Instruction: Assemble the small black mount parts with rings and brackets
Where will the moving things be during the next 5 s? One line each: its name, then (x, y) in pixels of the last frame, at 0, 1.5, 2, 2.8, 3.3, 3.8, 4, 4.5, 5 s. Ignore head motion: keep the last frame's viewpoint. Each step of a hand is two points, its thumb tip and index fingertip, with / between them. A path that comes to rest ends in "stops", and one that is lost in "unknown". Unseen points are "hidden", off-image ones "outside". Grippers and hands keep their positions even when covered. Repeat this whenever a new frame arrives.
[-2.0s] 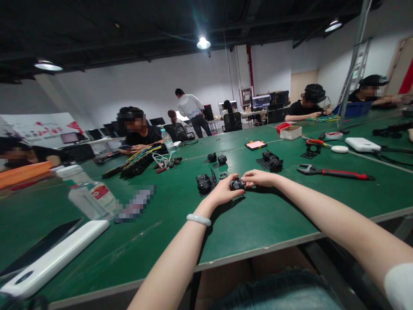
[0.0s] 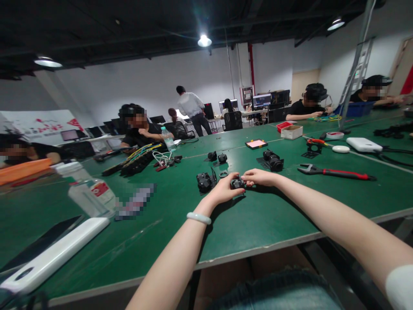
right hand: (243, 178)/(242, 183) (246, 185)/(242, 184) (244, 182)/(242, 183) (246, 187)/(241, 182) (243, 179)/(242, 182) (247, 188)/(241, 182) stops

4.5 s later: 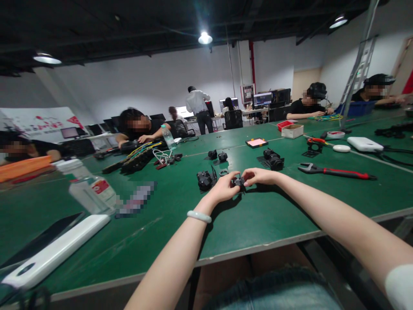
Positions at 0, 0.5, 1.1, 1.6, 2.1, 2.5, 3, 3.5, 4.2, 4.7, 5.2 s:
left hand: (239, 188)/(241, 174) (238, 186)/(241, 173) (250, 190)/(242, 173) stops
right hand: (247, 187)/(243, 181) (247, 186)/(243, 181) (246, 186)/(243, 182) (248, 187)/(243, 181) (246, 184)/(245, 184) (244, 180)/(244, 183) (243, 179)/(243, 182) (245, 182)/(243, 181) (244, 179)/(243, 181) (247, 187)/(242, 181) (245, 181)/(242, 181)

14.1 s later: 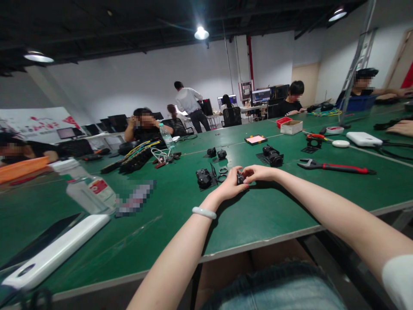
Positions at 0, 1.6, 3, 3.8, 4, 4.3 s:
small black mount assembly with ring: (240, 178) (240, 178) (233, 176) (232, 175) (232, 178) (232, 180)
adjustable wrench with red and black handle: (336, 167) (336, 167) hidden (307, 163) (273, 156) (259, 167)
left hand: (248, 186)/(243, 168) (248, 186)/(244, 169) (241, 183)/(235, 165) (234, 181)/(236, 167) (230, 180)/(236, 167) (228, 181)/(238, 167)

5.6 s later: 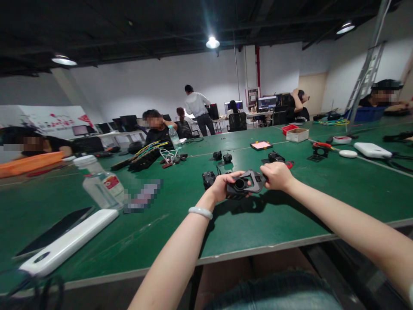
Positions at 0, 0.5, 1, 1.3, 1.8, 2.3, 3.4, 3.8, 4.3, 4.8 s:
left hand: (233, 183)/(249, 175) (233, 182)/(249, 174) (235, 176)/(246, 172) (239, 176)/(245, 175) (237, 174)/(244, 174) (237, 175)/(244, 175) (237, 175)/(242, 170) (235, 175)/(239, 171) (236, 177)/(241, 171) (238, 179)/(241, 169)
right hand: (265, 178)/(265, 175) (264, 180)/(265, 176) (256, 194)/(264, 179) (256, 196)/(263, 180) (258, 195)/(265, 180) (258, 196)/(265, 181) (255, 192)/(266, 184) (251, 192)/(264, 187) (252, 195)/(264, 187) (255, 198)/(264, 184)

